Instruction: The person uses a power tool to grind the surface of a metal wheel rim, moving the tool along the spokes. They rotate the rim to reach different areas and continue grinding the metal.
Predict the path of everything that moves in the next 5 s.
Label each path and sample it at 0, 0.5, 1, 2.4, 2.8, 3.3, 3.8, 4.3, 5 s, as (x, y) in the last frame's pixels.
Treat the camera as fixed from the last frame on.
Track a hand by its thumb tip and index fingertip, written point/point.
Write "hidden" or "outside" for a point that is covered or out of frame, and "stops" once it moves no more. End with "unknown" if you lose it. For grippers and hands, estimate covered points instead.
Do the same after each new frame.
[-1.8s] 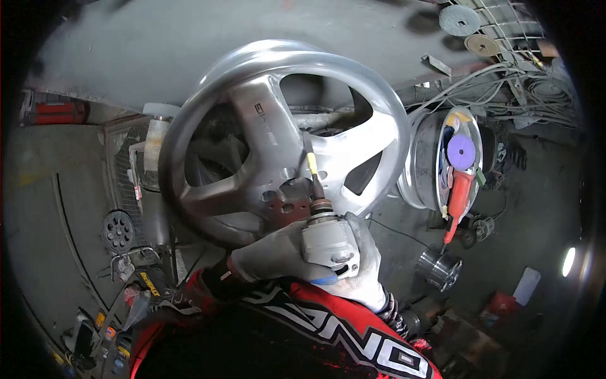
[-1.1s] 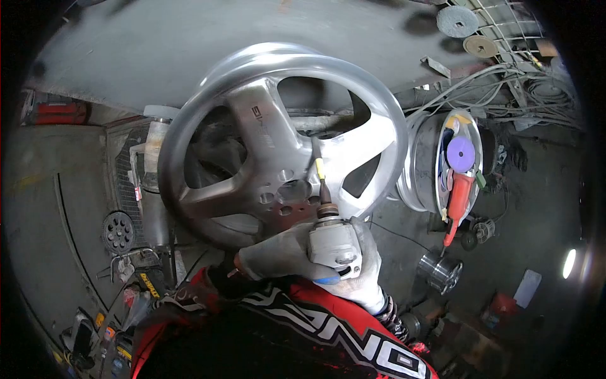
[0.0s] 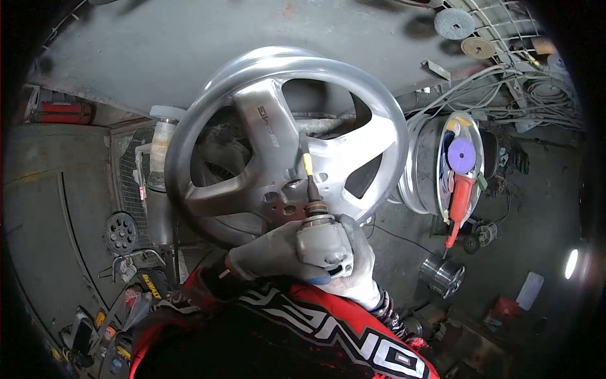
green angle grinder with long sanding bit: (323, 241) (344, 243) (322, 243) (327, 249) (331, 248) (332, 246) (333, 244) (310, 248) (314, 251)
left hand: (327, 280)/(342, 242) (342, 273)/(355, 241) (326, 276)/(340, 241) (331, 274)/(349, 236) (334, 275)/(355, 230) (330, 270)/(350, 229) (335, 264)/(354, 224) (323, 265)/(334, 256) (327, 273)/(334, 266)
right hand: (305, 267)/(338, 218) (325, 267)/(357, 222) (307, 264)/(337, 221) (330, 252)/(340, 232) (339, 251)/(340, 236) (342, 252)/(337, 237) (345, 250)/(337, 238) (329, 251)/(318, 238) (326, 256)/(322, 237)

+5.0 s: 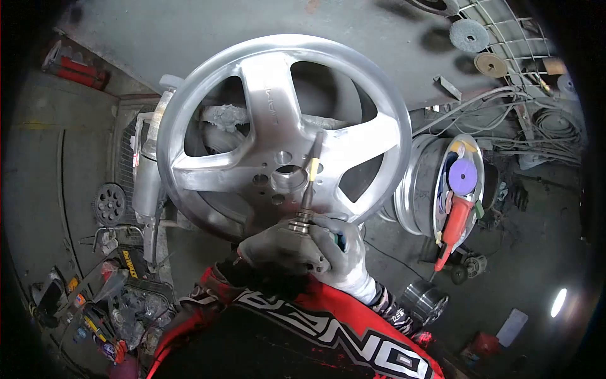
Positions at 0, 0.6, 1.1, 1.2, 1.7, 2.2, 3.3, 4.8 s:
green angle grinder with long sanding bit: (297, 243) (291, 241) (297, 241) (295, 242) (290, 242) (301, 243) (298, 243) (319, 240)
left hand: (308, 270)/(317, 263) (302, 266)/(313, 254) (304, 269)/(315, 260) (302, 269)/(313, 261) (302, 268)/(309, 259) (310, 268)/(324, 258) (306, 270)/(315, 259) (322, 268)/(333, 255)
right hand: (309, 250)/(309, 228) (304, 247)/(304, 223) (306, 251)/(308, 225) (306, 252)/(307, 227) (304, 252)/(303, 225) (312, 254)/(315, 228) (310, 255)/(313, 229) (308, 259)/(337, 221)

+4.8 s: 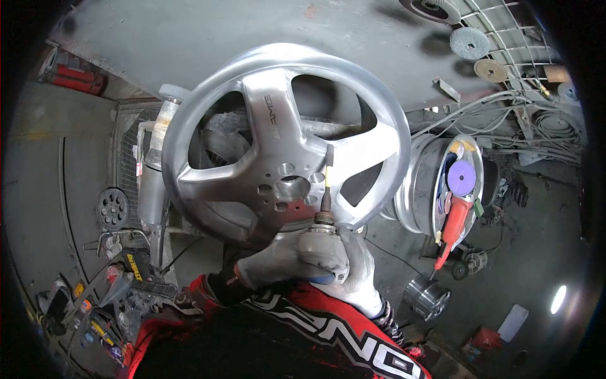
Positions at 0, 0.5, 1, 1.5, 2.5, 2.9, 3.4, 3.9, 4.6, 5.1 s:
green angle grinder with long sanding bit: (322, 247) (309, 242) (314, 241) (338, 238) (327, 233) (329, 233) (326, 232) (338, 230) (332, 231) (326, 231)
left hand: (325, 273)/(335, 261) (320, 272)/(330, 249) (323, 270)/(330, 247) (342, 260)/(352, 247) (312, 276)/(346, 231) (314, 277)/(344, 229) (317, 272)/(343, 226) (331, 266)/(345, 227) (324, 269)/(342, 230) (323, 268)/(343, 229)
right hand: (312, 265)/(339, 230) (295, 263)/(326, 219) (297, 265)/(328, 219) (321, 249)/(330, 215) (303, 254)/(322, 213) (312, 250)/(330, 213) (305, 257)/(329, 206) (306, 259)/(338, 205) (309, 252)/(336, 208) (300, 257)/(331, 206)

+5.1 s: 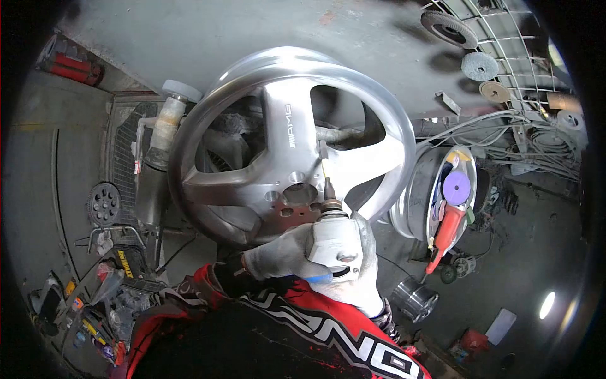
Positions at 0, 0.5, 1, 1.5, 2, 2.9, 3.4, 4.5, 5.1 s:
green angle grinder with long sanding bit: (335, 239) (343, 238) (346, 236) (335, 237) (347, 240) (345, 240) (344, 239) (349, 244) (353, 242)
left hand: (333, 275)/(351, 238) (339, 274)/(354, 238) (343, 275)/(359, 240) (333, 273)/(349, 240) (343, 273)/(358, 239) (337, 271)/(353, 242) (336, 274)/(352, 242) (346, 275)/(362, 247) (350, 275)/(365, 243)
right hand: (310, 264)/(338, 214) (327, 260)/(340, 215) (318, 265)/(345, 215) (316, 259)/(342, 213) (326, 257)/(340, 218) (319, 266)/(347, 217) (320, 254)/(340, 215) (344, 251)/(337, 227) (350, 252)/(348, 222)

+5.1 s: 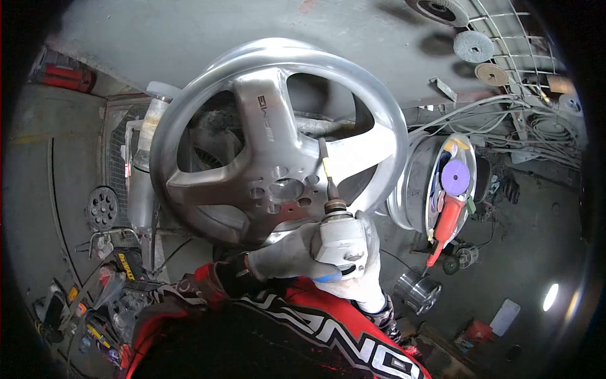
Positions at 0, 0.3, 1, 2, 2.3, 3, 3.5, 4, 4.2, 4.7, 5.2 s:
green angle grinder with long sanding bit: (342, 239) (341, 239) (344, 239) (352, 240) (396, 245) (392, 282) (317, 275) (368, 306) (363, 310) (352, 322) (277, 285)
left hand: (339, 275)/(355, 240) (340, 274)/(356, 239) (340, 275)/(356, 239) (348, 275)/(363, 232) (396, 276)/(409, 234) (374, 275)/(394, 251) (353, 267)/(349, 249) (192, 100)/(178, 79) (199, 110)/(177, 109) (189, 172)/(181, 169) (273, 254)/(290, 246)
right hand: (338, 250)/(338, 217) (349, 243)/(338, 214) (341, 259)/(342, 214) (373, 230)/(344, 216) (348, 264)/(414, 227) (402, 295)/(402, 257) (349, 276)/(342, 250) (397, 319)/(391, 284) (392, 319)/(384, 288) (372, 339)/(377, 305) (300, 293)/(305, 257)

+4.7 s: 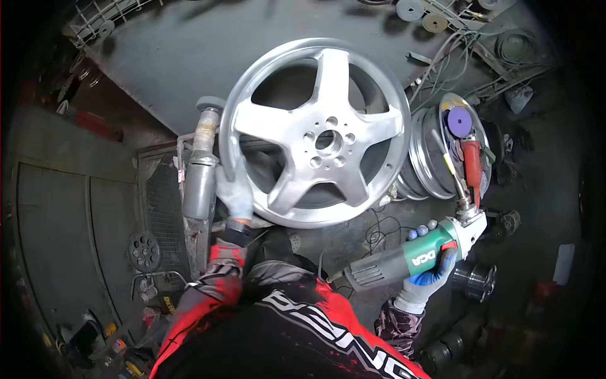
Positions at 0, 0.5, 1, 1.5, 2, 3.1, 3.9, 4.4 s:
green angle grinder with long sanding bit: (431, 248) (349, 201) (349, 190) (352, 160) (354, 161) (346, 176) (346, 188) (352, 171)
left hand: (243, 156)/(234, 159) (338, 168)/(349, 164) (362, 153)/(365, 159) (363, 136)/(375, 125) (358, 125)/(375, 122) (352, 156)/(365, 137) (355, 158)/(369, 153) (358, 141)/(372, 134)
right hand: (458, 253)/(445, 220) (373, 189)/(365, 175) (361, 173)/(372, 166) (369, 145)/(372, 134) (365, 142)/(386, 134) (346, 158)/(388, 147) (348, 167)/(383, 162) (351, 150)/(391, 141)

